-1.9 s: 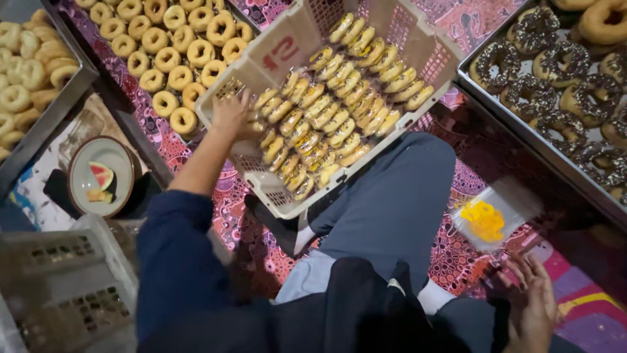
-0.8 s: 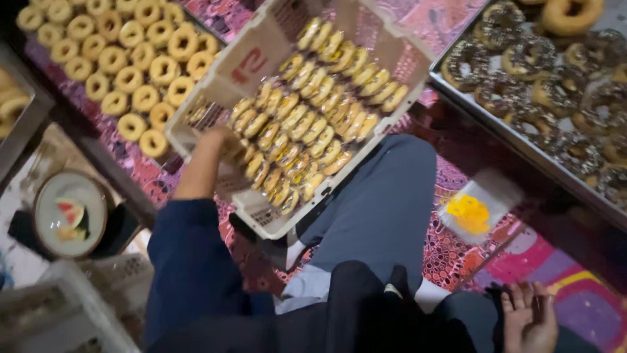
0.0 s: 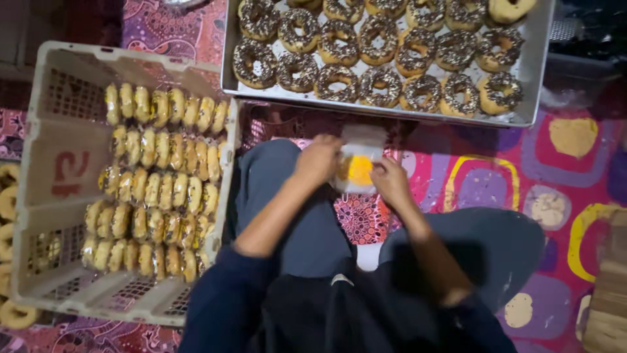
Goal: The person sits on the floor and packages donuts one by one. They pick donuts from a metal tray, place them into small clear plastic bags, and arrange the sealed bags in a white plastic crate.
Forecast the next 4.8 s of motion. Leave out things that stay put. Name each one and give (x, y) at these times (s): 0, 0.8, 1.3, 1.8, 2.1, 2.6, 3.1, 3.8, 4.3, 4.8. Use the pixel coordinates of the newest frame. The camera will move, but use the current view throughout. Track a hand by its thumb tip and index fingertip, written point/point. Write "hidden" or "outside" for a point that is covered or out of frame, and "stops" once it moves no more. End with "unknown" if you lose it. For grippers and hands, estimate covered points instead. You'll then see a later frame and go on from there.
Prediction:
chocolate sprinkle donut: (415, 51) (415, 51) (425, 41) (409, 184) (417, 177) (400, 237) (347, 228) (289, 217) (411, 169) (417, 168)
clear plastic bag with yellow logo: (359, 167) (320, 149) (308, 142) (392, 169) (416, 173) (402, 232) (348, 226) (289, 219) (411, 169) (417, 168)
clear plastic bag with yellow logo: hidden (366, 162) (366, 162) (366, 162) (366, 162) (366, 162) (366, 162) (366, 162) (366, 162) (395, 213)
left hand: (334, 158)/(335, 138) (302, 138)/(319, 134) (278, 138)/(298, 132) (366, 156)/(373, 148) (411, 180)/(413, 169) (397, 208)/(403, 200) (415, 298)/(426, 287) (276, 231)/(273, 226) (363, 194)/(360, 189) (366, 183)/(387, 188)
right hand: (373, 170)/(376, 160) (366, 174)/(363, 147) (397, 72)/outside (404, 215)/(492, 174) (414, 217)/(504, 176) (435, 221)/(436, 207) (417, 277)/(407, 247) (315, 217)/(315, 213) (411, 165)/(426, 155) (402, 192)/(402, 184)

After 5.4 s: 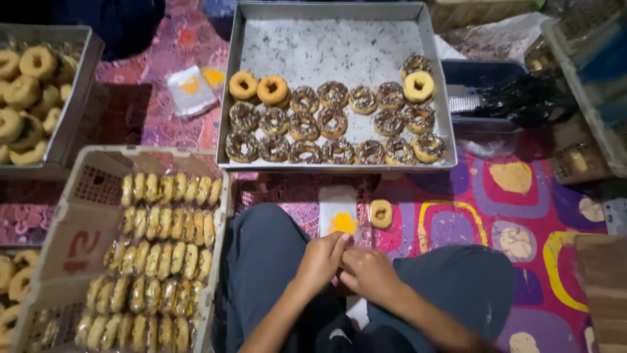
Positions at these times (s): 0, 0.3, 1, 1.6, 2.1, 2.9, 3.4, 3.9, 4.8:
chocolate sprinkle donut: (362, 99) (362, 99) (362, 99) (356, 209) (349, 215) (371, 304) (324, 270) (305, 256) (390, 210)
clear plastic bag with yellow logo: (344, 231) (335, 227) (231, 250) (312, 193) (344, 209) (373, 300) (323, 266) (305, 255) (390, 210)
left hand: (347, 235)/(349, 240) (314, 221)/(320, 213) (206, 241)/(224, 231) (293, 189)/(313, 178) (349, 207)/(336, 194) (376, 303)/(386, 297) (299, 252)/(304, 249) (288, 266)/(283, 254) (337, 234)/(327, 198)
right hand: (343, 272)/(344, 260) (344, 272)/(340, 245) (373, 111)/(382, 84) (356, 225)/(394, 167) (374, 239)/(414, 195) (440, 246)/(431, 216) (342, 239)/(331, 239) (328, 248)/(330, 240) (332, 211)/(336, 211)

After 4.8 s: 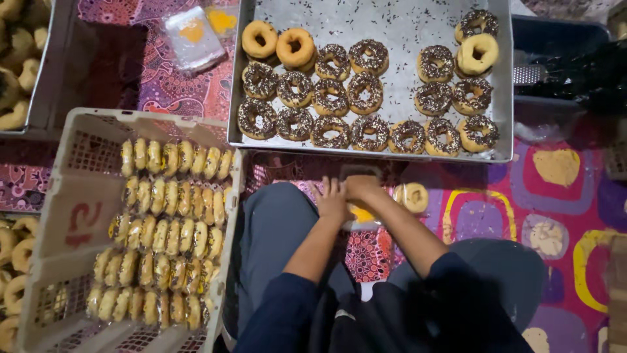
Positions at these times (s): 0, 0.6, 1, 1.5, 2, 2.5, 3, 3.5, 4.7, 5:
chocolate sprinkle donut: (364, 93) (362, 93) (345, 162) (381, 230) (395, 258) (384, 265) (375, 269) (347, 243) (369, 313) (373, 341)
clear plastic bag with yellow logo: (362, 207) (270, 183) (285, 179) (354, 209) (391, 253) (382, 262) (375, 269) (347, 243) (371, 311) (375, 338)
left hand: (353, 220)/(344, 180) (260, 175)/(276, 165) (276, 177)/(296, 167) (369, 209)/(372, 200) (396, 255)/(390, 228) (401, 347)/(405, 335) (334, 239)/(339, 228) (334, 225)/(335, 214) (357, 281)/(374, 282) (379, 299)/(400, 307)
right hand: (349, 195)/(353, 194) (346, 117)/(383, 72) (353, 187)/(402, 124) (388, 248)/(452, 207) (414, 243)/(412, 234) (478, 267)/(492, 221) (408, 259)/(410, 237) (351, 237)/(364, 230) (470, 271)/(463, 258) (423, 327)/(408, 284)

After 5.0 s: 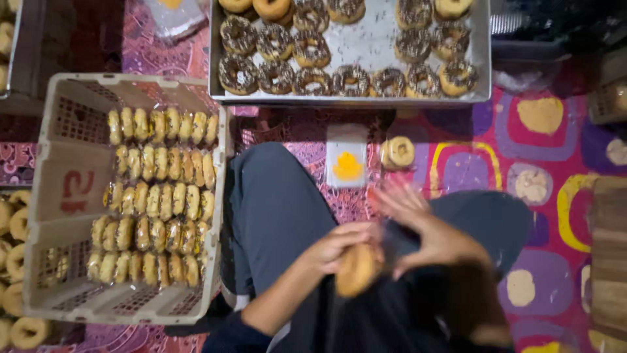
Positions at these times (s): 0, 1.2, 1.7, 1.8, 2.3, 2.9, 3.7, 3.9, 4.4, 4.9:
chocolate sprinkle donut: (399, 152) (399, 152) (399, 152) (381, 165) (293, 234) hidden hidden hidden hidden hidden
chocolate sprinkle donut: (357, 270) (251, 196) (372, 168) (409, 151) (303, 223) (197, 123) (200, 131) stops
chocolate sprinkle donut: (311, 50) (311, 50) (311, 50) (311, 50) (311, 50) (311, 50) (311, 50) (311, 50) (306, 42) (358, 166)
clear plastic bag with yellow logo: (399, 152) (399, 152) (399, 152) (381, 165) (293, 234) hidden hidden hidden hidden hidden
clear plastic bag with yellow logo: (359, 267) (252, 198) (372, 168) (409, 151) (303, 223) (197, 122) (200, 129) stops
clear plastic bag with yellow logo: (347, 157) (347, 157) (347, 157) (347, 157) (347, 157) (347, 157) (344, 166) (295, 150) (259, 127) (345, 149)
left hand: (360, 230)/(381, 236) (235, 215)/(234, 217) (354, 182)/(349, 170) (394, 156)/(389, 142) (285, 234)/(289, 195) (206, 114)/(160, 101) (328, 153)/(301, 136) (270, 137)/(281, 132) (241, 132)/(259, 120) (341, 152)/(349, 142)
right hand: (403, 253)/(387, 214) (278, 197)/(277, 194) (377, 171)/(379, 159) (410, 157)/(411, 152) (327, 219)/(313, 221) (395, 216)/(381, 211) (328, 156)/(331, 152) (300, 181)/(295, 160) (300, 68)/(326, 5) (366, 180)/(422, 133)

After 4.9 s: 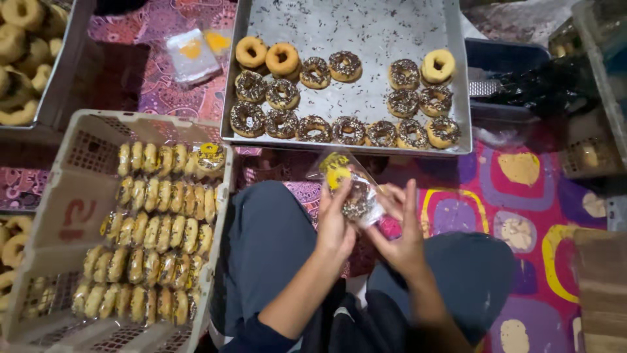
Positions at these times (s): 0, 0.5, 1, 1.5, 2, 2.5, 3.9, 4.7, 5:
chocolate sprinkle donut: (357, 199) (372, 222) (350, 236) (327, 251) (286, 246) (390, 196) stops
chocolate sprinkle donut: (313, 129) (313, 129) (313, 129) (313, 129) (313, 129) (313, 129) (354, 125) (365, 202) (381, 255)
clear plastic bag with yellow logo: (345, 183) (370, 219) (349, 233) (326, 247) (285, 246) (390, 196) stops
clear plastic bag with yellow logo: (340, 197) (340, 197) (340, 197) (340, 197) (340, 197) (343, 205) (279, 170) (363, 199) (381, 249)
left hand: (341, 185)/(348, 178) (373, 212)/(356, 193) (387, 289)/(401, 282) (302, 234)/(304, 229) (275, 262)/(274, 253) (339, 218)/(325, 183) (265, 162)/(282, 155) (371, 201)/(362, 184) (381, 227)/(384, 218)
right hand: (364, 212)/(415, 171) (393, 211)/(389, 201) (429, 258)/(428, 225) (335, 221)/(327, 218) (307, 246)/(308, 239) (353, 192)/(356, 188) (368, 127)/(354, 123) (388, 220)/(399, 203) (402, 227)/(399, 212)

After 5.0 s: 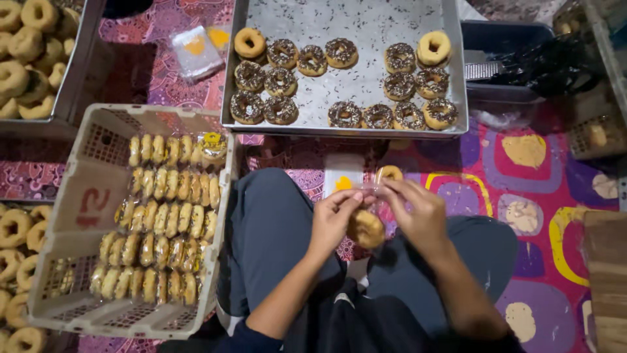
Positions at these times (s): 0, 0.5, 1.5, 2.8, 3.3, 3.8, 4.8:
chocolate sprinkle donut: (365, 228) (338, 224) (302, 219) (165, 140) stops
chocolate sprinkle donut: (280, 110) (280, 110) (280, 110) (280, 110) (280, 110) (280, 110) (325, 146)
clear plastic bag with yellow logo: (365, 223) (338, 221) (302, 219) (164, 138) stops
clear plastic bag with yellow logo: (343, 176) (343, 176) (343, 176) (343, 176) (340, 192) (293, 159) (320, 148)
left hand: (366, 202)/(370, 193) (375, 254)/(384, 250) (290, 227)/(288, 221) (160, 136)/(138, 132) (331, 197)/(320, 168) (276, 152)/(294, 153) (315, 149)/(307, 139)
right hand: (386, 201)/(382, 186) (394, 255)/(387, 235) (323, 218)/(323, 211) (351, 217)/(338, 217) (332, 177)/(337, 177) (296, 182)/(289, 156) (336, 167)/(362, 121)

